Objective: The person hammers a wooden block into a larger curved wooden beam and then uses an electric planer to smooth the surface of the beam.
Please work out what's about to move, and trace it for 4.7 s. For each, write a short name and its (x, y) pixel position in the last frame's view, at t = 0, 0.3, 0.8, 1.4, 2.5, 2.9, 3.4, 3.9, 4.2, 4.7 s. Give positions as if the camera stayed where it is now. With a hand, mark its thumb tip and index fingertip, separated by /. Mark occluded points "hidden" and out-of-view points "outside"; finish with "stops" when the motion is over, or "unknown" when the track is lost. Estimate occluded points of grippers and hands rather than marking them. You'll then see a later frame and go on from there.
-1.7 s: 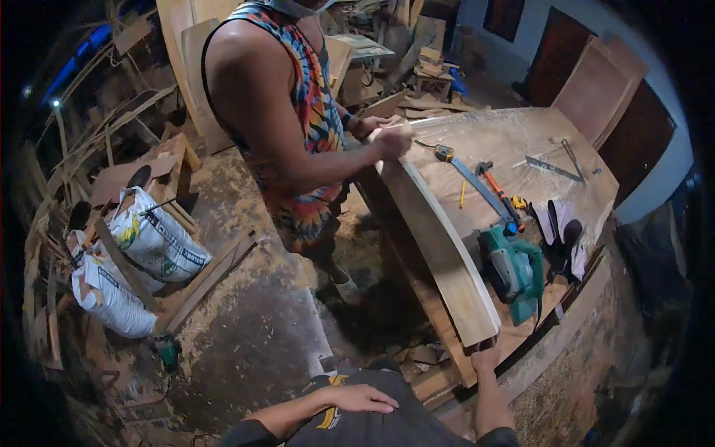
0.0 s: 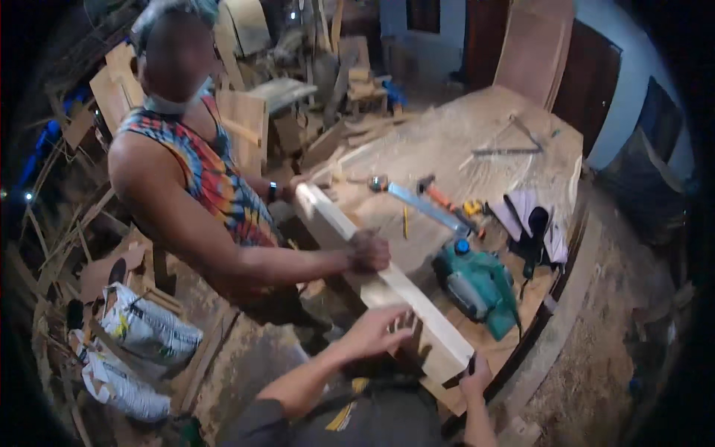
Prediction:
long pale wooden beam: (393, 288) (378, 273) (377, 278) (375, 272) (375, 267) (373, 266) (379, 269) stops
left hand: (409, 334)/(409, 309) (419, 311)/(414, 283) (410, 314)/(402, 285) (411, 313)/(401, 291) (407, 308)/(384, 278) (418, 335)/(403, 307) (419, 350)/(413, 325) (414, 352)/(412, 326) stops
right hand: (467, 361)/(472, 349) (498, 313)/(507, 300) (492, 292)/(506, 277) stops

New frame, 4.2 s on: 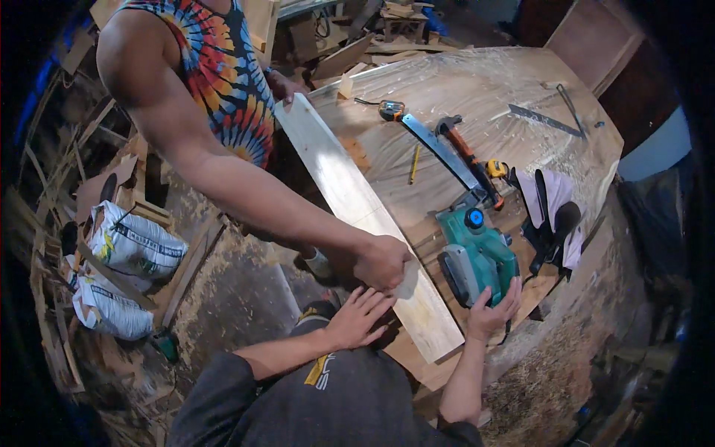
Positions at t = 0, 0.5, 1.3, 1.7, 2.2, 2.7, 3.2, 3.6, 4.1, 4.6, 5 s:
long pale wooden beam: (369, 220) (369, 220) (369, 220) (369, 220) (369, 220) (366, 215) (358, 213) (350, 206) (353, 205) (363, 216) (354, 220)
green electric planer: (477, 256) (477, 256) (477, 256) (477, 256) (477, 256) (477, 256) (477, 256) (477, 256) (477, 256) (478, 261) (474, 300)
left hand: (384, 327)/(392, 296) (382, 327)/(392, 294) (380, 327)/(392, 294) (378, 327)/(391, 294) (379, 325)/(393, 294) (344, 216)/(331, 193) (304, 100)/(285, 100) (311, 111)/(302, 106) (297, 90)/(299, 97) (343, 154)/(330, 128) (369, 219)/(374, 199)
right hand: (494, 286)/(517, 275) (493, 285)/(516, 275) (492, 286)/(516, 276) (490, 285)/(514, 274) (492, 287)/(516, 277) (422, 301)/(428, 274) (410, 316)/(429, 279) (398, 328)/(424, 291) (423, 319)/(439, 293) (498, 273)/(507, 261) (499, 317)/(501, 310)

